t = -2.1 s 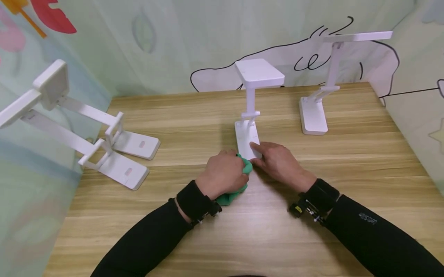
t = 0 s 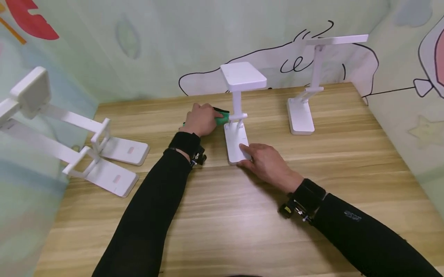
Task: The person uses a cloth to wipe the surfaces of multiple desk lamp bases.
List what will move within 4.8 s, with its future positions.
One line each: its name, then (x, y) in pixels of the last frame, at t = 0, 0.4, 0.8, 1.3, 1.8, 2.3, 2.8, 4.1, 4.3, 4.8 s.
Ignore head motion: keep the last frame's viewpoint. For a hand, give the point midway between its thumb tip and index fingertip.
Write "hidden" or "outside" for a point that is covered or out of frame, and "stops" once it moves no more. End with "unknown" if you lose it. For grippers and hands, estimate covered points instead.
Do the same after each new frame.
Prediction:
green cloth: (219, 119) (217, 144) (214, 168) (224, 187) (217, 161) (234, 154) (264, 149) (262, 160) stops
white desk lamp with square head: (237, 111) (239, 110) (241, 109) (242, 109) (242, 110) (241, 110) (242, 110) (246, 91) (249, 89) (254, 87)
left hand: (223, 120) (229, 129) (229, 151) (237, 176) (224, 149) (239, 144) (239, 153) (248, 136) (250, 132) (255, 131)
right hand: (245, 154) (244, 153) (244, 153) (248, 153) (251, 149) (238, 151) (264, 143) (266, 167) stops

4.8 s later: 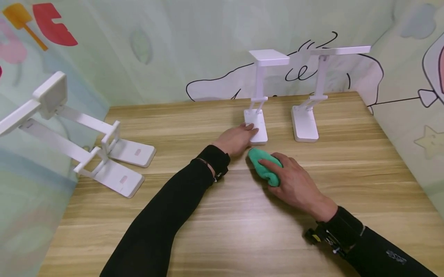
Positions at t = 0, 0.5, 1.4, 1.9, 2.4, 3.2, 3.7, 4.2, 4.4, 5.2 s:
white desk lamp with crossbar: (96, 125) (96, 125) (96, 125) (96, 123) (131, 115) (169, 112) (192, 117) (212, 125) (221, 128) (235, 135)
left hand: (259, 136) (260, 136) (168, 141) (162, 147) (185, 148) (203, 154) (215, 164) (227, 173) (232, 178) (223, 151)

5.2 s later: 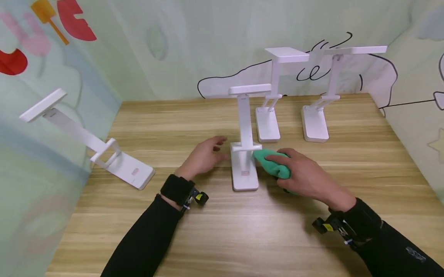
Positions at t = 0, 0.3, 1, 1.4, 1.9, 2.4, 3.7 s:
green cloth: (272, 163) (248, 157) (249, 180) (245, 160) (253, 180) (253, 172) (255, 163)
left hand: (233, 148) (242, 145) stops
right hand: (275, 167) (252, 159) (259, 184) (247, 159) (260, 182) (262, 177) (259, 165)

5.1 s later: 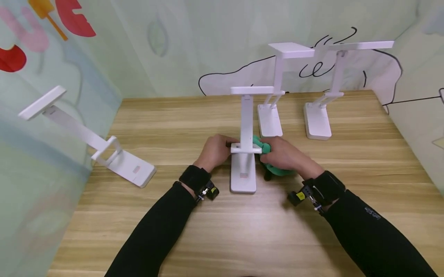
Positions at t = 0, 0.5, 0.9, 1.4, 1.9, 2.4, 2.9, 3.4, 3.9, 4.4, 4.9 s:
green cloth: (267, 156) (267, 170) (273, 159) (261, 172) (262, 159) (259, 188) (248, 164) (261, 183) (251, 161) (261, 174) (251, 178)
right hand: (265, 149) (268, 168) (270, 154) (264, 177) (265, 164) (267, 194) (254, 170) (270, 190) (255, 165) (269, 180) (253, 189)

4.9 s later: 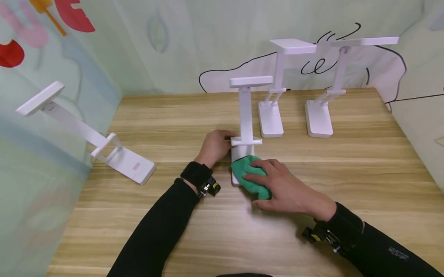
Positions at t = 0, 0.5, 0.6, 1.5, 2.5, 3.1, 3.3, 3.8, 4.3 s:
green cloth: (251, 176) (259, 185) (248, 187) (276, 189) (285, 182) (274, 174) (267, 171) (233, 171) (219, 149)
white desk lamp with crossbar: (246, 126) (246, 126) (246, 126) (246, 127) (245, 126) (243, 116) stops
left hand: (241, 140) (242, 139) (242, 140) (240, 140) (239, 138) (235, 129) (239, 145) (240, 157) (225, 143)
right hand: (253, 187) (254, 179) (247, 182) (274, 177) (285, 163) (276, 152) (274, 149) (244, 158) (250, 160)

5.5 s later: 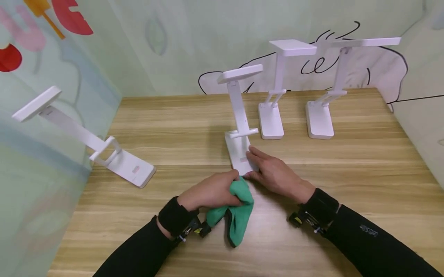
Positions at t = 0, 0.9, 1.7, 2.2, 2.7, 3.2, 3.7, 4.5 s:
green cloth: (237, 209) (230, 173) (229, 164) (215, 138) (221, 140) (222, 149) (227, 176) (215, 168)
left hand: (245, 189) (238, 166) (235, 153) (223, 128) (235, 135) (229, 144) (233, 171) (220, 154)

